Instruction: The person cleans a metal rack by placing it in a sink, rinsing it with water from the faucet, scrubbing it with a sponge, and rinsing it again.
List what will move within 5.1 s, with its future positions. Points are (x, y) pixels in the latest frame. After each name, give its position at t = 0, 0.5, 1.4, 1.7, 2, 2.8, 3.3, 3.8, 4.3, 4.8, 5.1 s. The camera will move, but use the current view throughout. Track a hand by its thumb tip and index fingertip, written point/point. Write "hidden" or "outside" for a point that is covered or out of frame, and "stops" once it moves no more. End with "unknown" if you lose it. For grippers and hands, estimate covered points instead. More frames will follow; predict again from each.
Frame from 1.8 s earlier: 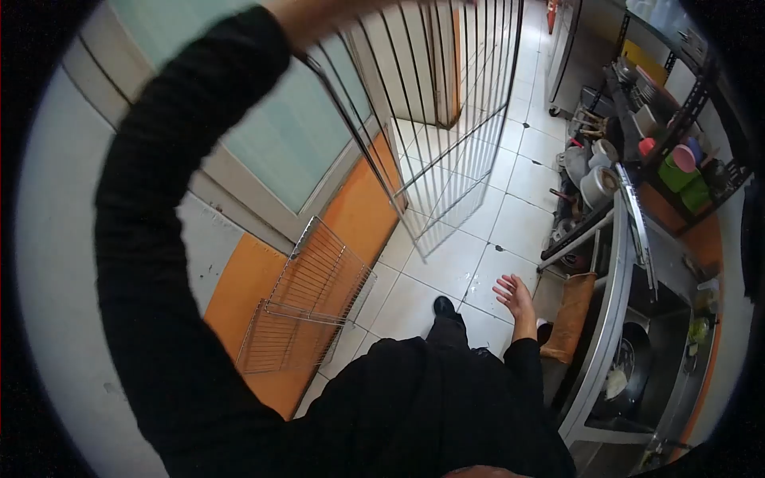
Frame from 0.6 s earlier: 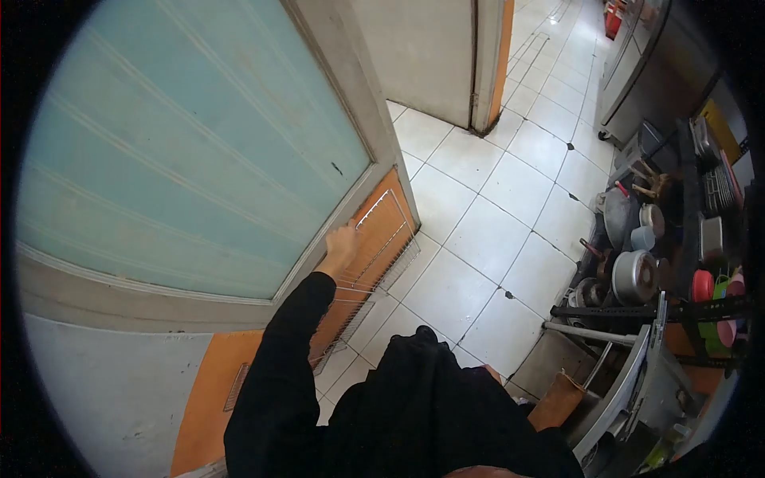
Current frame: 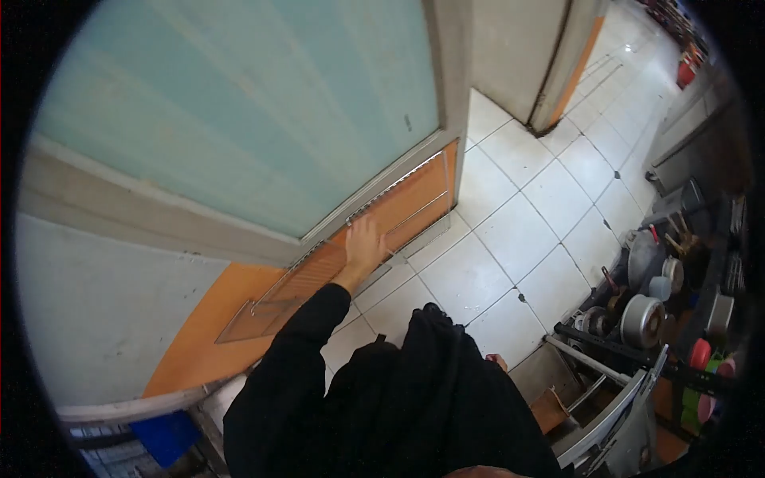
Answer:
metal wire rack: (311, 277) (322, 279) (372, 418) (457, 470) outside outside outside outside outside outside outside
left hand: (382, 234)/(377, 211) (300, 282)/(286, 271) outside unknown
right hand: (484, 353)/(485, 353) (478, 358)/(478, 358) (427, 420)/(430, 411) (449, 450)/(442, 414) outside outside outside outside outside outside outside

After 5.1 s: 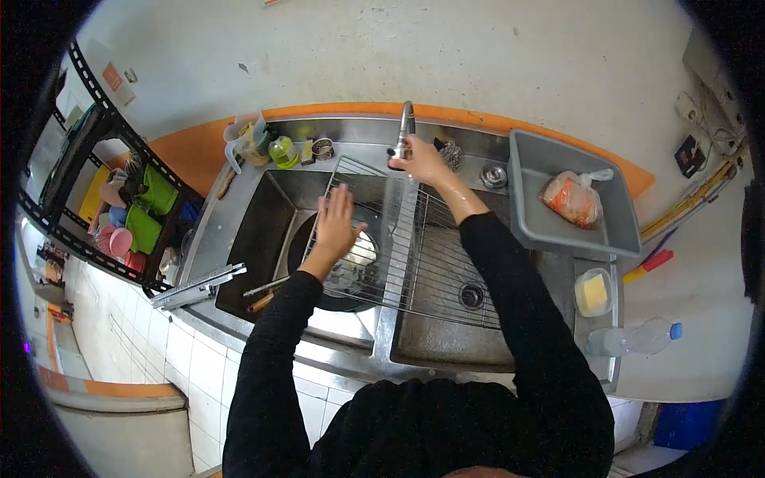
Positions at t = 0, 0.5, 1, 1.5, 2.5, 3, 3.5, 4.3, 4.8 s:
chrome flexible spray faucet: (403, 137) (380, 137) (374, 137) (380, 132) (434, 145) stops
yellow sponge: (594, 292) (594, 292) (594, 292) (594, 292) (594, 292) (594, 281) (558, 268) (396, 251) (398, 279)
left hand: (364, 219)/(347, 189) (350, 214)/(349, 186) (322, 243)/(326, 251) (368, 192)/(357, 165) (441, 274)/(450, 259) (435, 194)/(429, 196) (377, 203)/(368, 188) (320, 227)/(315, 226) (318, 224)/(323, 230)
right hand: (389, 159)/(402, 142) (360, 149)/(380, 138) (356, 146)/(378, 137) (364, 141)/(387, 126) (505, 184)/(506, 171) (586, 278)/(604, 281) (561, 272)/(565, 269) (397, 260)/(399, 249) (407, 289)/(399, 278)

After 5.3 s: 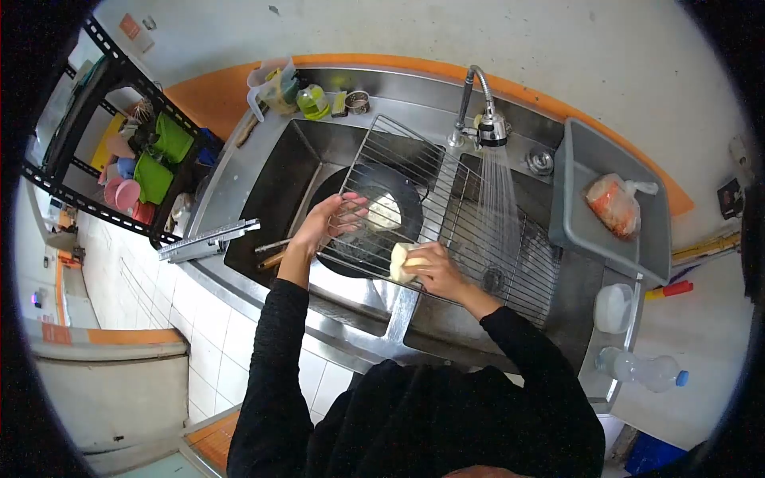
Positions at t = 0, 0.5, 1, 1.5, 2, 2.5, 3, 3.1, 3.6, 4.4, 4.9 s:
metal wire rack: (440, 222) (444, 219) (443, 218) (433, 210) (421, 207) (418, 214) (442, 222) (447, 224) (455, 225) stops
yellow sponge: (403, 262) (411, 266) (346, 186) (342, 153) (422, 142) (448, 152) (459, 201) (484, 220) (463, 261) (459, 259) (476, 289)
left hand: (338, 191)/(357, 194) (344, 197)/(354, 194) (328, 191)/(346, 199) (341, 201)/(350, 206) (342, 196)/(354, 202) (345, 198)/(356, 202) (343, 198)/(342, 208) (346, 201)/(338, 197) (464, 156)/(468, 143) (478, 114)/(485, 114) (357, 202)/(350, 170)
right hand: (417, 268)/(404, 268) (427, 277)/(415, 276) (357, 192)/(345, 185) (353, 159)/(336, 147) (423, 146)/(423, 134) (440, 146)/(437, 137) (463, 209)/(456, 196) (479, 225)/(476, 210) (468, 265)/(464, 256) (465, 264)/(462, 250) (475, 291)/(469, 289)

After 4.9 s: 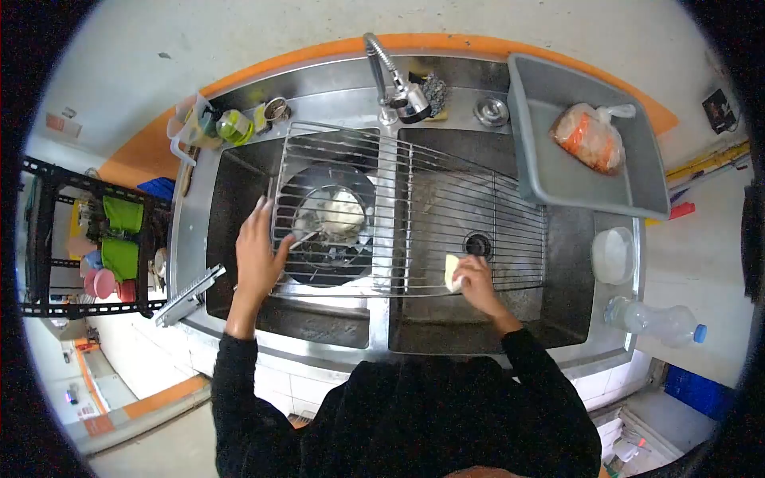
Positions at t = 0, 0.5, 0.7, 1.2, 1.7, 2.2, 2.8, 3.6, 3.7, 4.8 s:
metal wire rack: (406, 217) (377, 223) (379, 228) (377, 225) (418, 221) (418, 221) (418, 221) (418, 221) (418, 221) (405, 227)
yellow sponge: (453, 271) (352, 278) (321, 277) (469, 277) (476, 271) (465, 248) (399, 195) (492, 180) (468, 169) (340, 144)
left hand: (288, 231)/(270, 202) (262, 267)/(276, 244) (263, 269)/(277, 244) (276, 268)/(282, 254) (371, 300)/(378, 306) (444, 273)/(438, 240) (439, 282)/(426, 252) (444, 291)/(427, 262) (444, 291)/(428, 261) (282, 161)/(294, 168)
right hand: (453, 274)/(446, 275) (363, 285)/(351, 283) (328, 286)/(322, 282) (473, 282)/(469, 273) (481, 271)/(481, 260) (469, 249)/(471, 241) (413, 204)/(407, 188) (485, 181)/(485, 175) (469, 172)/(469, 164) (345, 153)/(340, 140)

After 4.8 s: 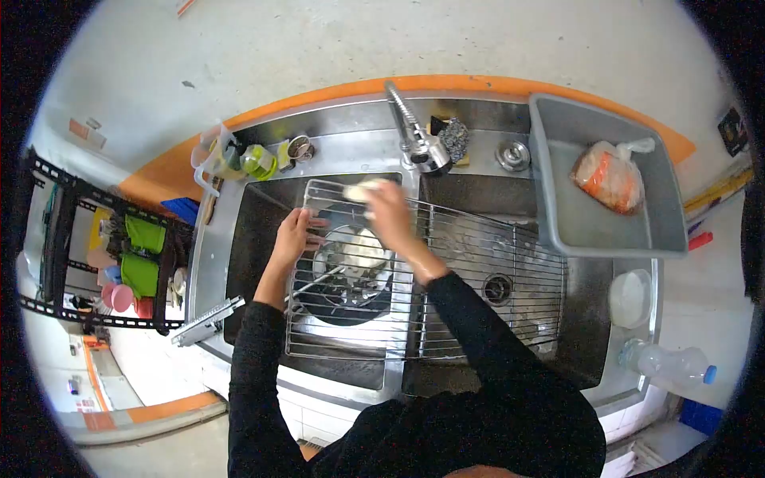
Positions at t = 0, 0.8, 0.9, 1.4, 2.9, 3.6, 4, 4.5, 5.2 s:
metal wire rack: (424, 277) (441, 275) (444, 275) (447, 273) (446, 281) (448, 281) (449, 281) (446, 282) (434, 302)
yellow sponge: (362, 191) (524, 275) (525, 274) hidden (525, 331) (502, 318) (476, 278) (489, 276) (513, 263)
left hand: (304, 205)/(316, 212) (339, 208)/(304, 204) (340, 203)/(306, 202) (337, 205)/(304, 204) (340, 203)/(303, 207) (340, 206)/(302, 206) (339, 204)/(303, 206) (340, 206)/(304, 209) (299, 219)/(272, 242)
right hand: (367, 201)/(362, 187) (519, 273)/(528, 262) (531, 266)/(534, 265) (550, 264)/(552, 257) (526, 338)/(522, 328) (505, 324)/(503, 317) (494, 276)/(494, 268) (479, 288)/(476, 274) (507, 267)/(512, 255)

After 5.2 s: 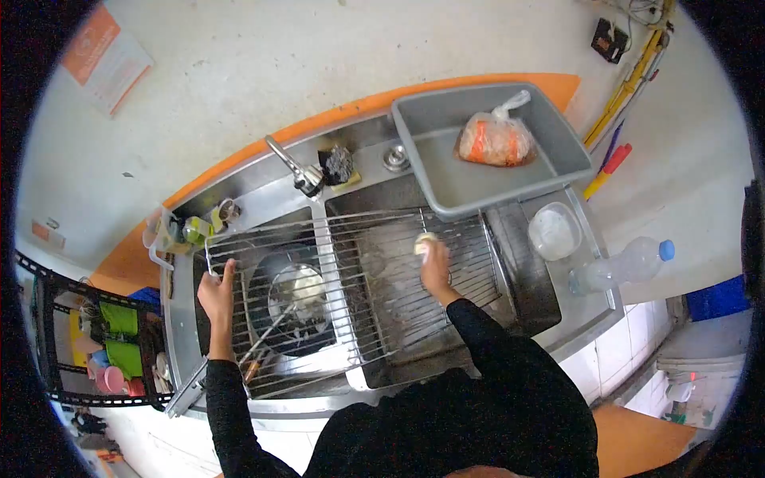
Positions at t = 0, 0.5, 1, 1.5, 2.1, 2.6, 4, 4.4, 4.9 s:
metal wire rack: (353, 293) (324, 319) (292, 334) (296, 307) (323, 291) (335, 297) (311, 298) (315, 289) (323, 284)
yellow sponge: (424, 245) (380, 221) (386, 238) (476, 279) (452, 322) (420, 344) (304, 361) (362, 341) (277, 321)
left hand: (232, 258)/(218, 283) (190, 285)/(184, 302) (117, 312)/(112, 309) (57, 271)/(87, 263) (119, 252)/(159, 252) (199, 332)/(223, 315) (239, 352)/(248, 332) (247, 346)/(247, 334) (251, 337)/(253, 341)
right hand: (421, 251)/(420, 238) (376, 232)/(383, 196) (389, 250)/(378, 223) (479, 285)/(469, 258) (452, 326)/(445, 315) (431, 349)/(410, 334) (307, 359)/(283, 357) (368, 348)/(352, 349) (284, 330)/(279, 321)

